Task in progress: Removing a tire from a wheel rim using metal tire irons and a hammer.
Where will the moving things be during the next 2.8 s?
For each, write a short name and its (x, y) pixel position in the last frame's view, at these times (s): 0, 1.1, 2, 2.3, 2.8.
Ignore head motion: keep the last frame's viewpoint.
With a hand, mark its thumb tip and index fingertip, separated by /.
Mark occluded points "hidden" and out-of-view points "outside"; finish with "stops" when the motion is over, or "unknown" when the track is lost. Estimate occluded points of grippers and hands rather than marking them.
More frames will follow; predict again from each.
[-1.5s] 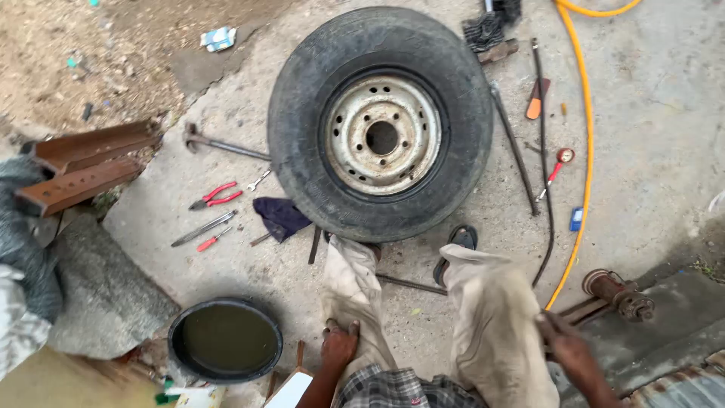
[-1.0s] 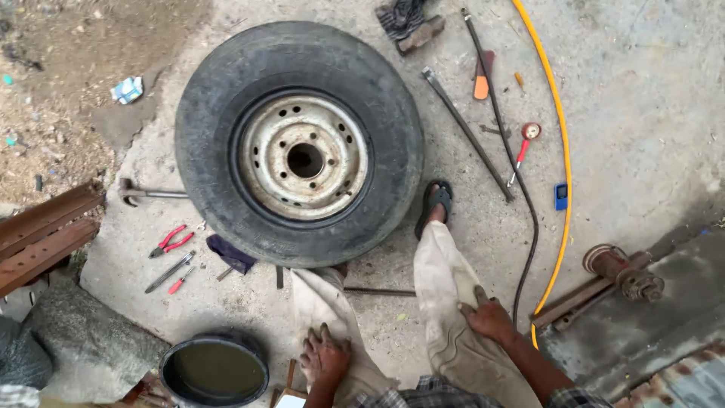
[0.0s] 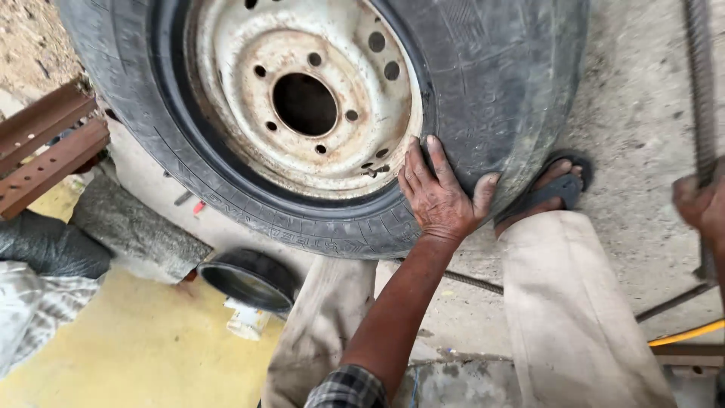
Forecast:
long ribbed steel tire iron: hidden (375, 139) (352, 125) (347, 137) (344, 126)
left hand: (493, 174)/(427, 137) (280, 105)/(257, 79) (269, 95)/(266, 88) (286, 119)/(275, 104) (279, 109)/(286, 106)

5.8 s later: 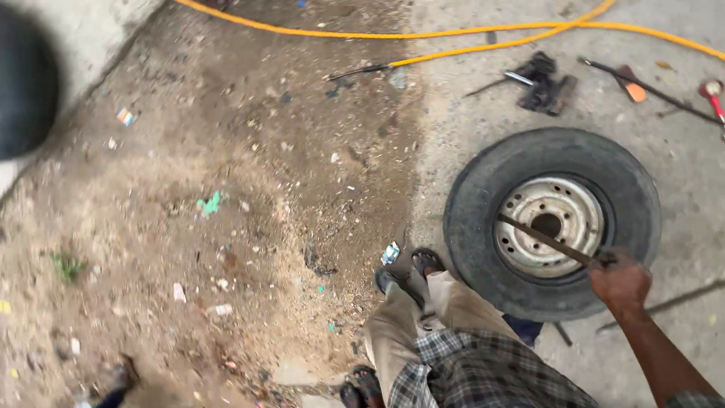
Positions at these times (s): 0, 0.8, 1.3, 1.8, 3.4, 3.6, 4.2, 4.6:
long ribbed steel tire iron: (557, 246) (590, 357) (631, 358) (626, 341) hidden (635, 343) (614, 396) (505, 350)
right hand: (597, 260)/(601, 261) (591, 376)/(597, 381) (653, 381)/(652, 384) (643, 370)/(626, 346) unknown

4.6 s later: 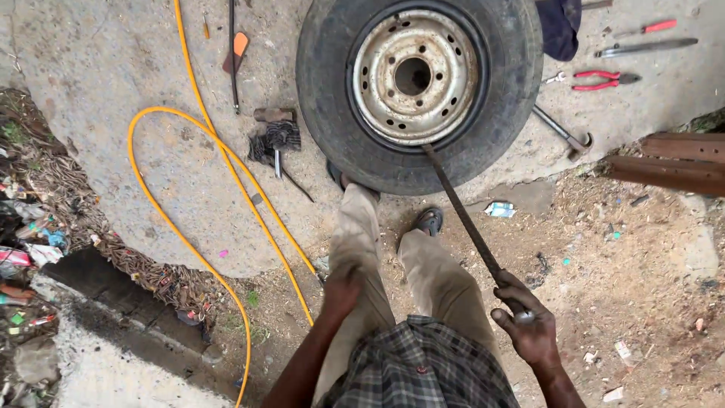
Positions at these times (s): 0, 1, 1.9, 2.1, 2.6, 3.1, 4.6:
long ribbed steel tire iron: (470, 229) (446, 235) (456, 213) (448, 217) (460, 223) (546, 210) (551, 87)
left hand: (358, 276)/(359, 269) (388, 257)/(380, 251) (299, 353)/(299, 371) unknown
right hand: (493, 315)/(497, 296) (479, 334)/(484, 335) (484, 301)/(493, 297) (486, 299)/(492, 281) (502, 300)/(512, 300) (603, 285)/(627, 305) (581, 145)/(595, 165)

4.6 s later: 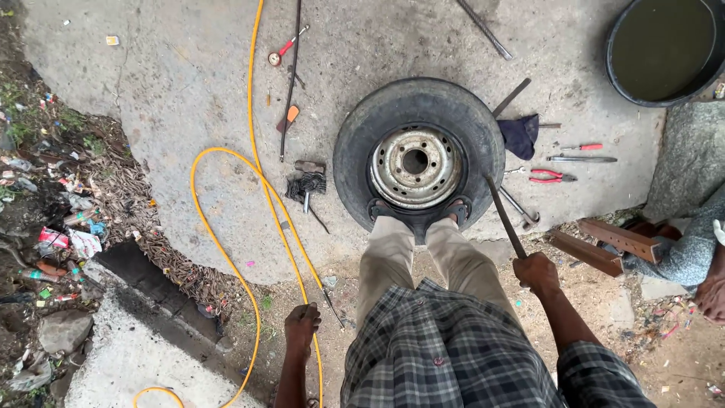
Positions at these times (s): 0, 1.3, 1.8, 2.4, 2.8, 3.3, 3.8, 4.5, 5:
long ribbed steel tire iron: (506, 221) (502, 228) (505, 223) (502, 218) (507, 235) (432, 238) (421, 225) (408, 218) (313, 172)
black tire on white steel rim: (417, 161) (417, 161) (417, 161) (417, 161) (417, 161) (417, 161) (417, 161) (417, 161) (400, 157)
left hand: (315, 303)/(318, 308) (328, 287)/(330, 291) (323, 256)/(325, 257) (329, 217)/(329, 218) (390, 198)/(386, 197) (411, 219)/(412, 207) (397, 215)/(395, 209) (393, 217)/(384, 198) (270, 196)/(281, 198)
right hand: (518, 262)/(525, 273) (510, 268)/(515, 284) (508, 260)/(513, 275) (506, 268)/(511, 277) (511, 293)/(519, 293) (508, 298)/(499, 303) (485, 251)/(485, 252) (440, 246)/(439, 234) (269, 192)/(277, 165)

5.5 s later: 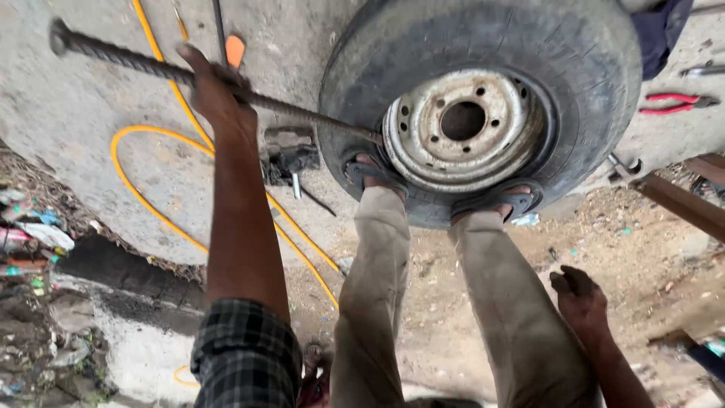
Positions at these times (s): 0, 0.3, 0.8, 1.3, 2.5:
long ribbed steel tire iron: (244, 95) (252, 86) (278, 74) (349, 192) (451, 201)
black tire on white steel rim: (469, 111) (463, 127) (460, 131) (474, 119) (474, 119)
left hand: (180, 46)/(213, 70) (222, 41)/(247, 61) (249, 7)/(262, 29) (302, 159)/(321, 171) (379, 239)/(375, 236)
right hand: (554, 285)/(560, 274) (536, 298)/(524, 288) (514, 297)/(513, 287) (467, 213)/(457, 212) (511, 184)/(502, 170)

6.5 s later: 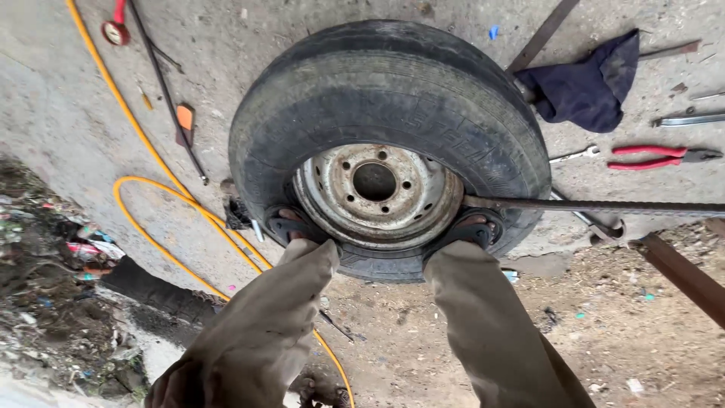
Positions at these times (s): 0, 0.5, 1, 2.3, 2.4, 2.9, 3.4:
long ribbed steel tire iron: hidden hidden (309, 314) outside outside outside (272, 389)
left hand: (230, 351)/(209, 342) (241, 350)/(231, 345) (241, 376)/(235, 367) (194, 404)/(201, 394) (194, 402)/(202, 393) outside (219, 388)/(227, 380)

